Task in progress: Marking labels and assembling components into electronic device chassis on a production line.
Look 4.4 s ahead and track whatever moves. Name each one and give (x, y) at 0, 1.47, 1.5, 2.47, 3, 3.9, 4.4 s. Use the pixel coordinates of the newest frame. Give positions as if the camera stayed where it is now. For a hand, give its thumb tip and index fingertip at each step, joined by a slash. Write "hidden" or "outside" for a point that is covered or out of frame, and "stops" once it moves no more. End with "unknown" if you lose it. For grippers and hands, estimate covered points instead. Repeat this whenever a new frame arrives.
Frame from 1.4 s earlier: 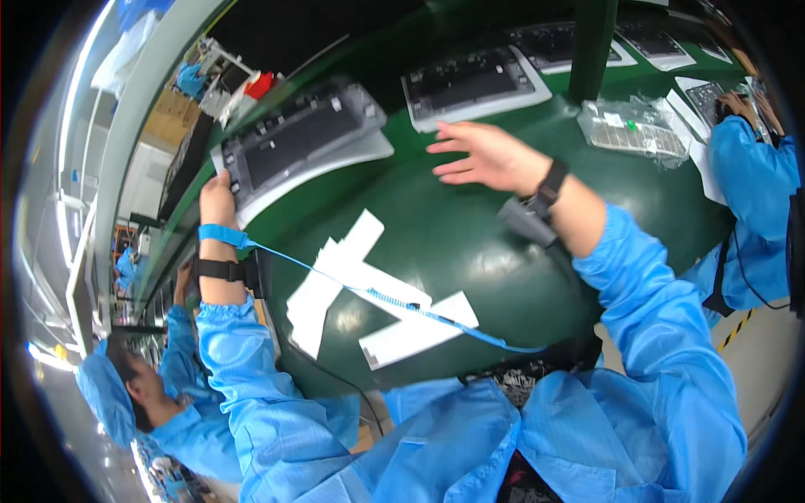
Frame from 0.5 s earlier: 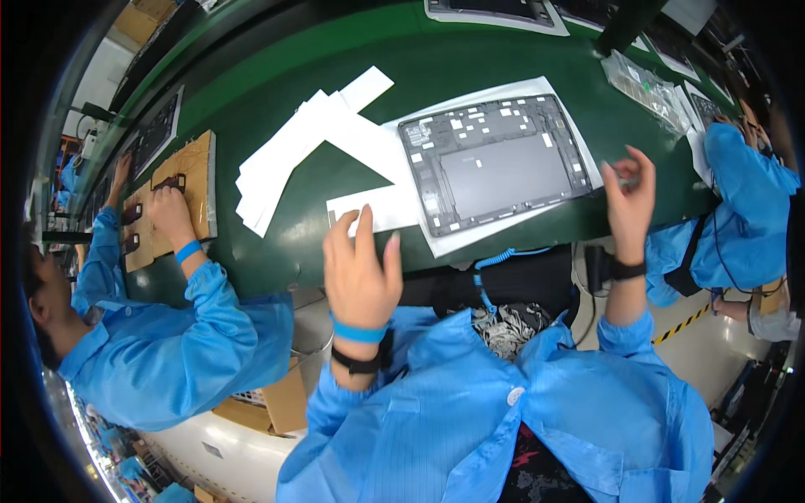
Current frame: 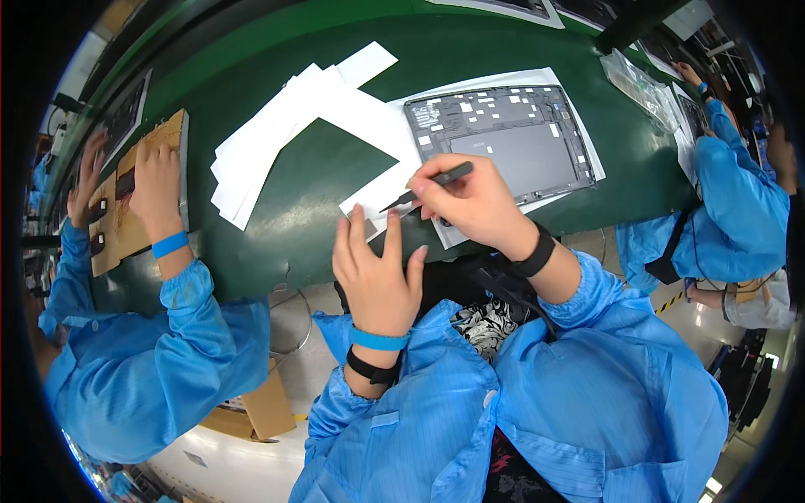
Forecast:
black tweezers: (428, 186) (468, 132) (468, 132) (466, 143) (432, 197) (494, 180) (489, 177)
white label backing strip: (384, 196) (367, 205) (367, 204) (365, 213) (382, 206) stops
left hand: (417, 250)/(392, 211) (434, 198)/(410, 157) (435, 199)/(411, 158) (446, 193)/(418, 145) (420, 272)/(384, 222) (447, 236)/(424, 194) (449, 233)/(426, 193)
right hand: (413, 185)/(410, 185) (461, 122)/(450, 123) (461, 122)/(450, 123) (459, 136)/(453, 138) (420, 190)/(419, 193) (489, 171)/(479, 171) (479, 174)/(472, 178)

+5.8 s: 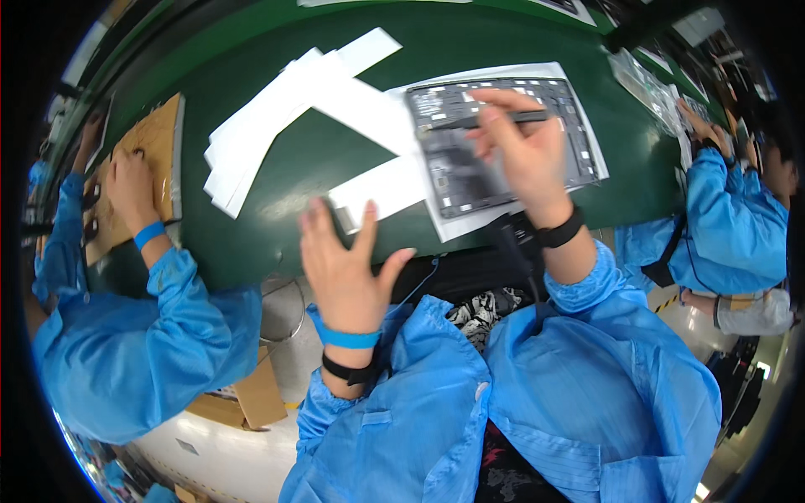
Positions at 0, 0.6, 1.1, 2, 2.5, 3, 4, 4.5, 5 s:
gray tablet chassis on white foam sheet: (501, 145) (501, 145) (501, 145) (501, 145) (501, 145) (496, 97) (170, 81) (149, 74) (149, 74)
black tweezers: (488, 121) (612, 148) (607, 145) (605, 146) hidden hidden hidden hidden hidden
white label backing strip: (379, 192) (425, 163) stops
left hand: (403, 250)/(371, 202) (583, 207)/(584, 168) (570, 200)/(575, 162) (573, 200)/(576, 159) (524, 178)/(505, 138) (375, 90)/(360, 91) (142, 64)/(139, 63) outside outside
right hand: (482, 109)/(467, 98) (612, 140)/(601, 134) (602, 143)/(595, 141) (604, 146)/(597, 140) (614, 132)/(607, 144) (572, 133)/(575, 141) (558, 102)/(554, 106) outside outside

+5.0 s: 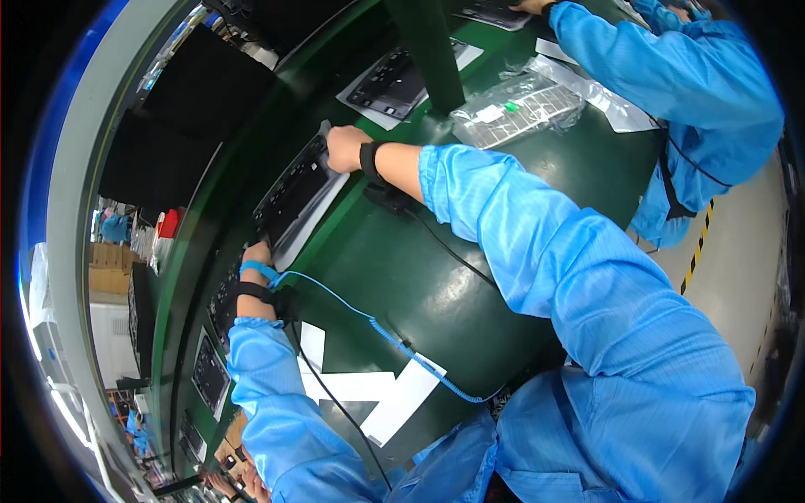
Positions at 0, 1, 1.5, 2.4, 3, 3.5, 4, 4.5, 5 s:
gray tablet chassis on white foam sheet: (297, 195) (443, 322) stops
black tweezers: hidden hidden hidden (402, 358) (406, 341) (408, 347) (408, 343) (407, 330) (394, 416)
white label backing strip: (404, 400) (404, 400) (383, 416) stops
left hand: (263, 239)/(269, 249) (433, 383)/(393, 383) (428, 420)/(400, 411) (427, 418)/(402, 410) (432, 386)/(398, 372) (433, 386)/(398, 373) (429, 384)/(395, 371) (426, 379)/(390, 365) (432, 422)/(396, 415)
right hand: (333, 156)/(336, 151) (515, 262)/(520, 240) (409, 377)/(422, 382) (390, 362)/(385, 354) (394, 348)/(393, 342) (399, 355)/(397, 347) (398, 351)/(400, 344) (388, 332)/(400, 336) (386, 422)/(393, 417)

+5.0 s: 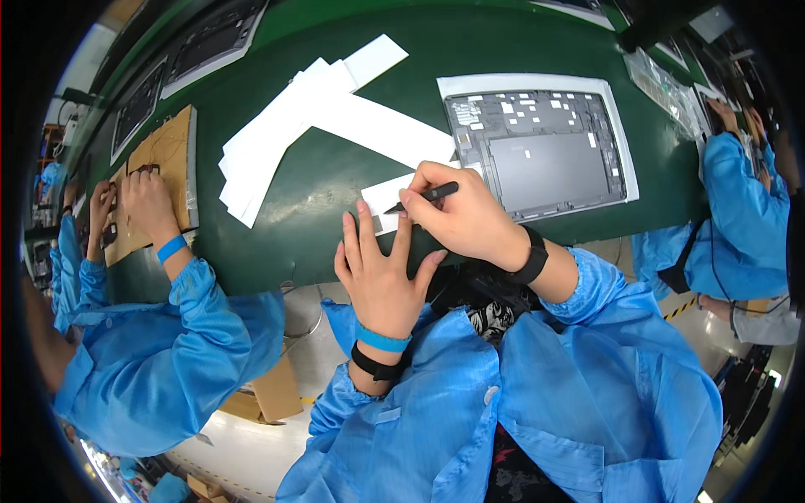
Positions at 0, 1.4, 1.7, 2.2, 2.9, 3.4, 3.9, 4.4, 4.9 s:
black tweezers: (421, 199) (523, 194) (523, 194) (551, 172) (417, 204) (644, 166) stops
white label backing strip: (398, 199) (430, 189) (430, 189) (430, 189) (395, 197) (384, 180) (400, 178) stops
left hand: (432, 250)/(400, 211) (481, 232)/(458, 189) (484, 234)/(462, 185) (461, 234)/(431, 187) (436, 253)/(416, 215) (341, 225)/(349, 188) (599, 224)/(609, 185) (594, 220)/(603, 180) (605, 207)/(609, 168)
right hand: (406, 199)/(413, 202) (510, 186)/(505, 185) (511, 187)/(506, 184) (548, 158)/(538, 163) (401, 203)/(396, 201) (642, 153)/(631, 147) (636, 162)/(626, 160) stops

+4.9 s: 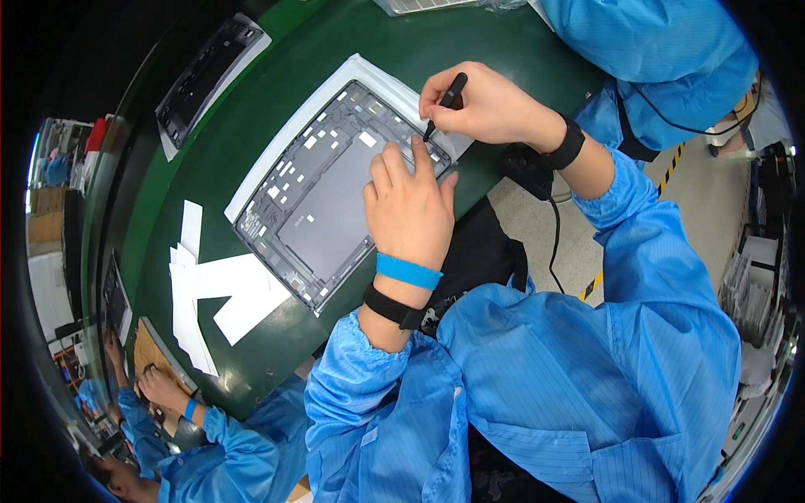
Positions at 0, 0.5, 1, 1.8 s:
gray tablet chassis on white foam sheet: (337, 191) (334, 197) (312, 179) (137, 235)
black tweezers: (444, 106) (455, 119) (443, 125) (451, 165)
left hand: (447, 180)/(418, 141) (292, 274)/(284, 288) (235, 237)/(252, 238) (108, 270)/(104, 274)
right hand: (433, 115)/(429, 111) (445, 138)/(441, 124) (433, 142)/(431, 137) (446, 176)/(441, 175)

